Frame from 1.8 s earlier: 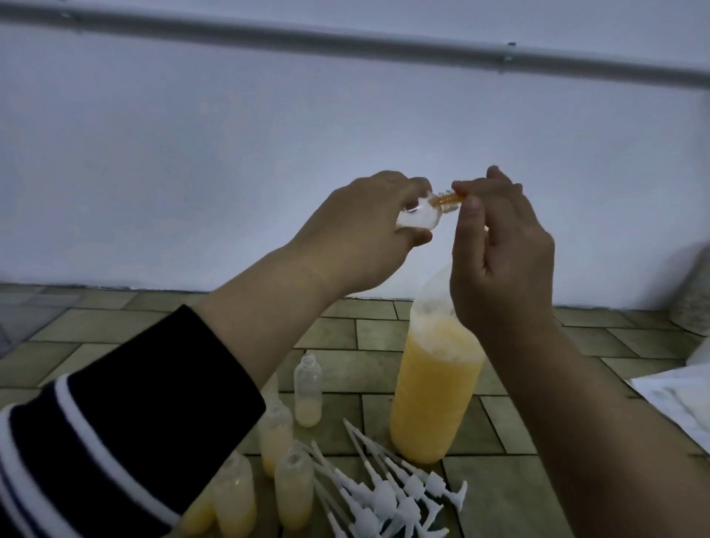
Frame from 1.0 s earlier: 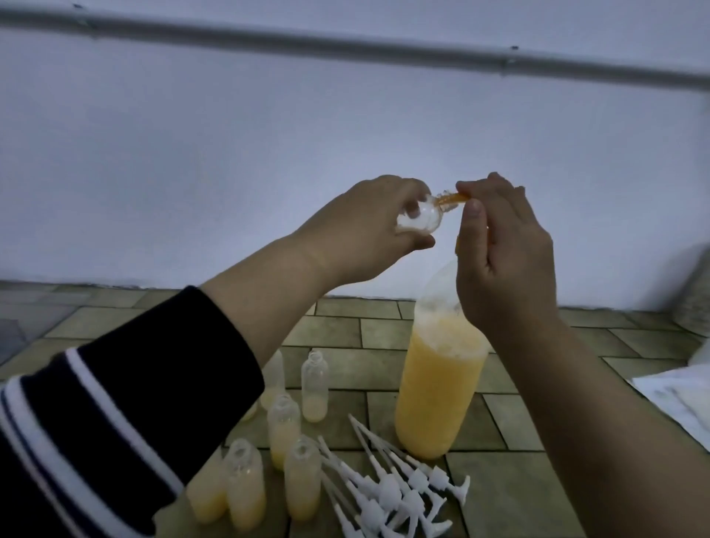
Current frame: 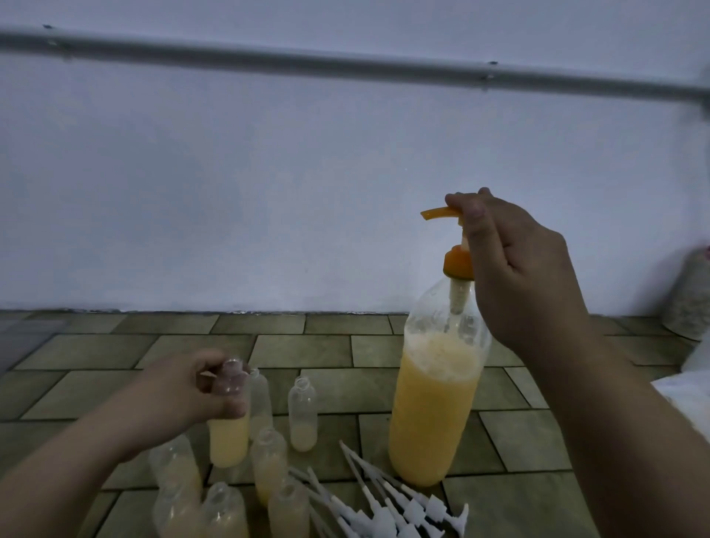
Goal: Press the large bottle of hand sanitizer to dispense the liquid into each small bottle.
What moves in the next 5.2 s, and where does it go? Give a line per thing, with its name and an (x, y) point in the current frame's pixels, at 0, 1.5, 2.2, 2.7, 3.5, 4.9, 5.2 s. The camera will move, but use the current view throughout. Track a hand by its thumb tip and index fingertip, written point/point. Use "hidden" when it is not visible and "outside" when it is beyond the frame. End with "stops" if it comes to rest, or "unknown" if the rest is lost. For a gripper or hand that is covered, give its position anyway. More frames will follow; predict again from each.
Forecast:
small clear plastic bottle: (230, 415) (233, 477) stops
small clear plastic bottle: hidden (225, 408) (213, 399) (234, 265) (383, 237) (396, 234) (394, 240)
left hand: (247, 421)/(253, 386) (231, 405)/(243, 360) (220, 391)/(223, 369) (227, 209)/(244, 224) (402, 253)/(394, 210) (417, 251)/(411, 192) (412, 255)/(407, 194)
right hand: (476, 201)/(439, 196) (478, 199)/(441, 194) (466, 206)/(437, 196) (458, 205)/(442, 180) (462, 204)/(437, 194) (469, 206)/(443, 205) (462, 209)/(436, 219)

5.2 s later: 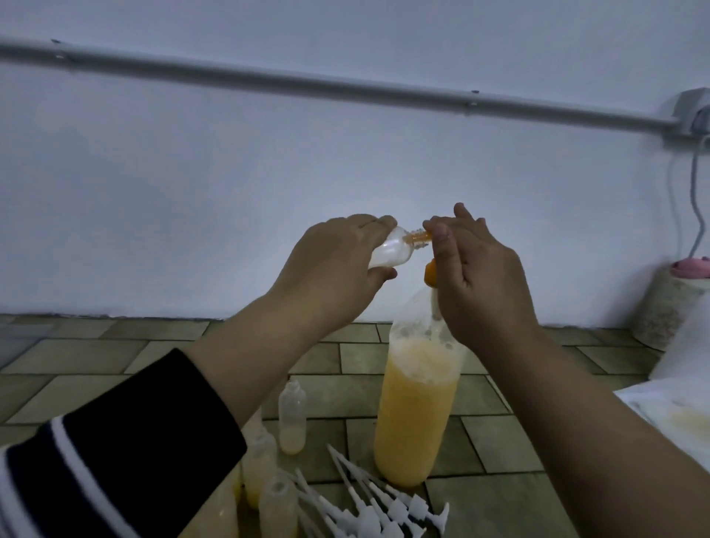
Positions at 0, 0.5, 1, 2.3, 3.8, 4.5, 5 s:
small clear plastic bottle: (382, 252) (387, 245) (382, 247) (383, 256) (392, 257) (391, 277) (291, 280)
left hand: (399, 265)/(394, 210) (400, 258)/(399, 208) (396, 256)/(398, 209) (392, 263)/(401, 223) (397, 263)/(405, 222) (400, 280)/(406, 239) (328, 256)/(318, 224)
right hand: (442, 225)/(420, 234) (447, 220)/(421, 225) (447, 218)/(419, 227) (448, 229)/(419, 235) (450, 229)/(425, 229) (451, 248)/(428, 242) (453, 210)/(430, 226)

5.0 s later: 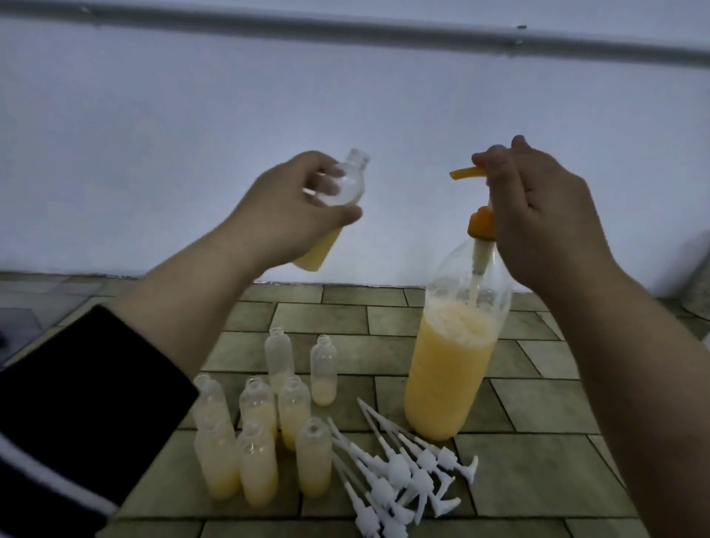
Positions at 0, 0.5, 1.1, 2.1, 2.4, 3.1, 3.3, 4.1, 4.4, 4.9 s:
small clear plastic bottle: (331, 212) (229, 331) (232, 373) (234, 371) hidden hidden hidden hidden hidden hidden
small clear plastic bottle: (280, 358) (280, 358) (280, 358) (290, 220) (373, 223) (413, 196) (419, 198) (422, 200) stops
left hand: (362, 204)/(350, 171) (246, 332)/(239, 309) (244, 384)/(245, 345) (295, 192)/(285, 202) (386, 178)/(393, 196) (435, 213)/(431, 176) (442, 216)/(437, 173) stops
right hand: (502, 147)/(472, 171) (490, 157)/(464, 163) (496, 158)/(468, 164) (494, 157)/(465, 171) (494, 161)/(461, 166) (490, 166)/(461, 166) (499, 172)/(468, 173) (496, 175)/(464, 179) (492, 182)/(466, 179) (494, 184)/(468, 180)

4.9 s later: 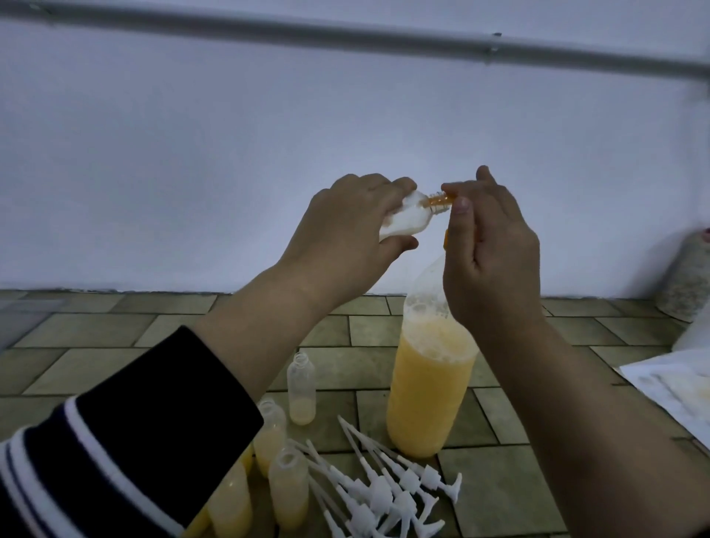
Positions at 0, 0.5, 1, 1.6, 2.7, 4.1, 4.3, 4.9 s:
small clear plastic bottle: (397, 219) (397, 218) (396, 214) (399, 216) (403, 214) (276, 300) (259, 345) (255, 397)
left hand: (419, 234)/(414, 183) (419, 233)/(414, 182) (415, 230)/(412, 177) (414, 234)/(412, 185) (412, 230)/(411, 183) (301, 284)/(283, 268) (285, 342)/(273, 318) (258, 399)/(271, 364)
right hand: (470, 197)/(444, 192) (467, 198)/(445, 190) (467, 191)/(444, 183) (459, 199)/(443, 185) (462, 199)/(440, 190) (463, 180)/(446, 173) (465, 183)/(449, 168) (471, 183)/(449, 172)

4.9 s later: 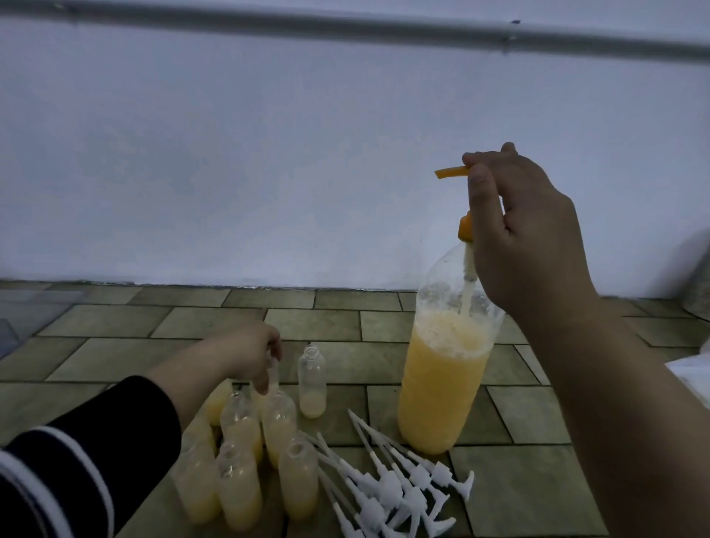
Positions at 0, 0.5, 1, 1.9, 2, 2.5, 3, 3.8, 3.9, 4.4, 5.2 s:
small clear plastic bottle: (312, 382) (312, 382) (326, 311) (411, 197) (410, 192) (405, 206) (415, 200) (417, 193) (416, 206) (418, 200) (415, 198)
left hand: (269, 391)/(282, 356) (318, 389)/(323, 344) (337, 313)/(325, 285) (430, 221)/(417, 189) (431, 218)/(423, 179) (430, 227)/(425, 180) (436, 225)/(433, 174) (437, 219)/(433, 168) (437, 229)/(433, 178) (439, 224)/(436, 177) (437, 220)/(432, 183)
right hand: (488, 169)/(464, 160) (484, 169)/(464, 157) (487, 156)/(456, 159) (484, 173)/(462, 157) (483, 173)/(460, 159) (479, 192)/(453, 183) (478, 189)/(454, 179) (483, 176)/(456, 169) (478, 192)/(456, 179) (485, 186)/(459, 176) (483, 176)/(456, 170)

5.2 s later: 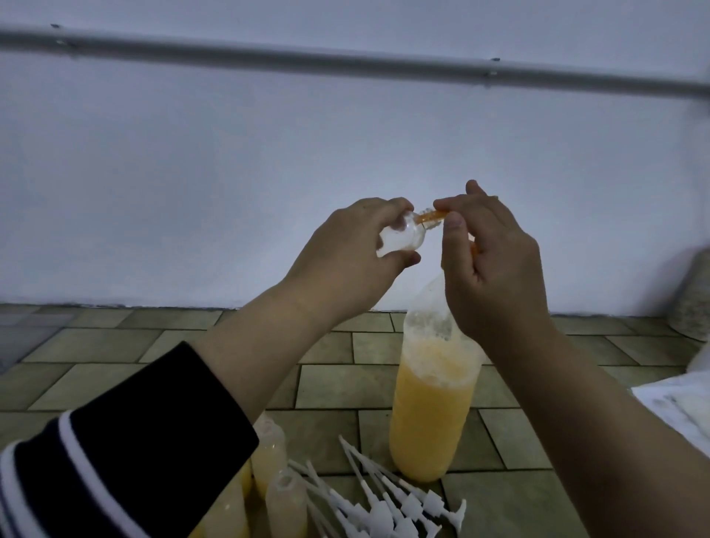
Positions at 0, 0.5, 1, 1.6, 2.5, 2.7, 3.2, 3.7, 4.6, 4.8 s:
small clear plastic bottle: (396, 236) (397, 240) (396, 244) (399, 234) (400, 247) (398, 232) (395, 234) (398, 241) (361, 285) (368, 279)
left hand: (421, 251)/(417, 215) (423, 254)/(420, 213) (421, 259)/(420, 219) (421, 249)/(422, 209) (426, 259)/(423, 227) (423, 248)/(420, 208) (419, 250)/(417, 212) (422, 256)/(420, 215) (392, 267)/(379, 238) (394, 263)/(380, 234)
right hand: (463, 212)/(438, 204) (463, 218)/(439, 207) (462, 225)/(438, 212) (461, 214)/(440, 200) (460, 227)/(441, 216) (467, 207)/(440, 201) (457, 208)/(432, 205) (463, 216)/(439, 209) (468, 192)/(443, 194) (480, 185)/(467, 158)

